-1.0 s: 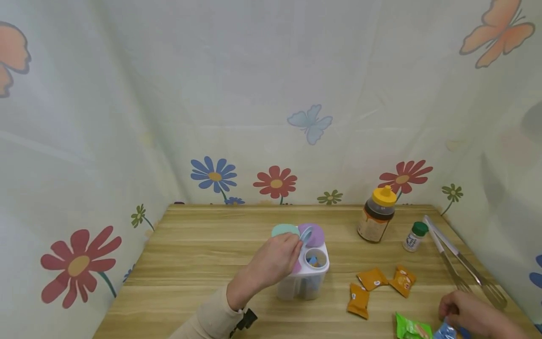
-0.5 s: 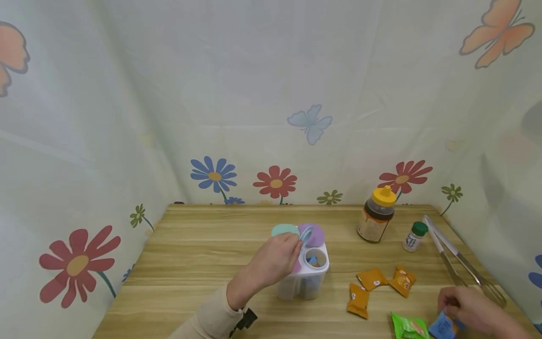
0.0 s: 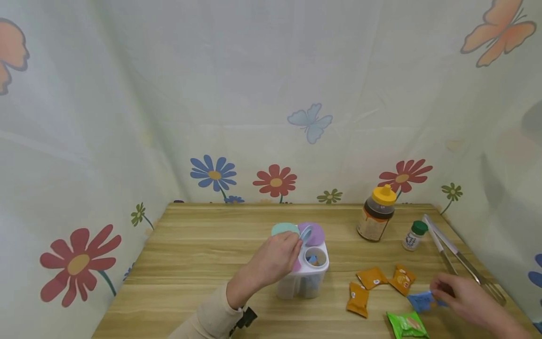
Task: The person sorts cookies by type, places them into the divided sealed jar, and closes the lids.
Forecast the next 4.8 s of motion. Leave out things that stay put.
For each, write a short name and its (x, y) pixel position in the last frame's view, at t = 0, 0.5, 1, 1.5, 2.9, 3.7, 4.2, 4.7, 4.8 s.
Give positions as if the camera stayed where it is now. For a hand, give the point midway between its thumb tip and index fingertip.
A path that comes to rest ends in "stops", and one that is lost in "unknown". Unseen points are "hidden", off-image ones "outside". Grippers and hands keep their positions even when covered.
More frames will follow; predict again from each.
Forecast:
blue cookie packet: (422, 301) (412, 291) (400, 281) (387, 274) (358, 255) (348, 248) (340, 248) (322, 252) (320, 252)
right hand: (422, 289) (411, 280) (401, 272) (390, 265) (364, 248) (353, 241) (345, 241) (331, 245) (327, 246)

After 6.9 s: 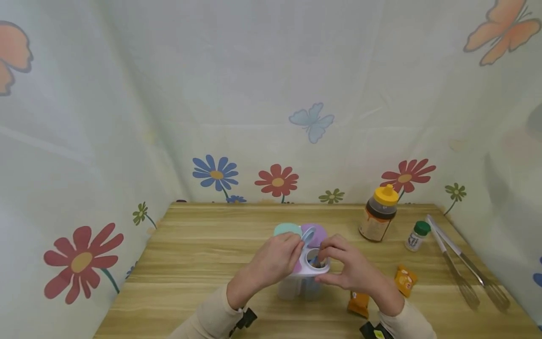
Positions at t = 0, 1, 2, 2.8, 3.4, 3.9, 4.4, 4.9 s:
left hand: (297, 248) (298, 248) (309, 250) (312, 260) (315, 261) (313, 260) (296, 256) (281, 247)
right hand: (310, 268) (312, 244) stops

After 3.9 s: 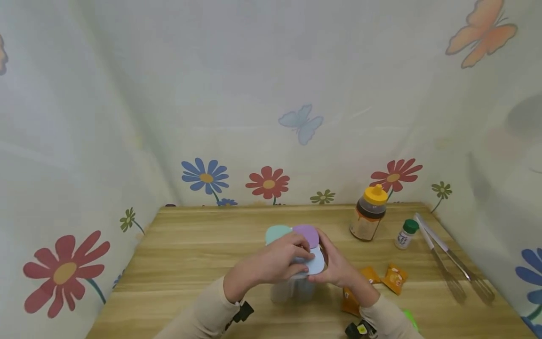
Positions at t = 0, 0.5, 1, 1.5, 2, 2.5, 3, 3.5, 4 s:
left hand: (305, 262) (288, 258) (273, 249) (268, 244) (269, 247) (275, 252) (275, 252) stops

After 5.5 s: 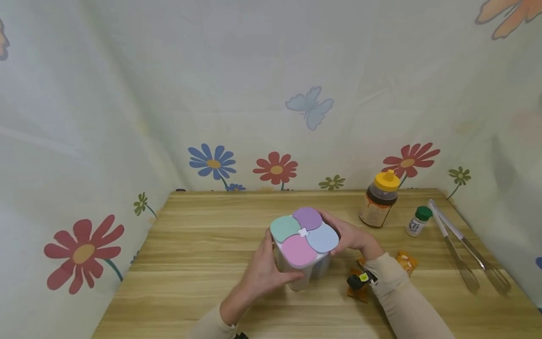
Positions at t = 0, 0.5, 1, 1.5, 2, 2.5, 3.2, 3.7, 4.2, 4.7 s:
left hand: (286, 246) (286, 247) (286, 247) (281, 245) (280, 242) (278, 235) (285, 230) stops
right hand: (312, 228) (313, 227) (317, 232) (319, 235) (320, 237) (318, 240) (314, 238) (314, 238) (313, 236) (313, 233)

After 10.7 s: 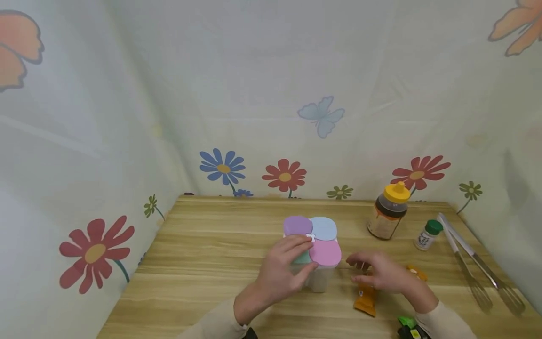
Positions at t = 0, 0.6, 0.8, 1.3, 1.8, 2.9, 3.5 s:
left hand: (309, 252) (316, 255) (316, 256) (320, 256) (322, 257) stops
right hand: (341, 268) (347, 281) (347, 282) (350, 287) (351, 289) (354, 290) (353, 284)

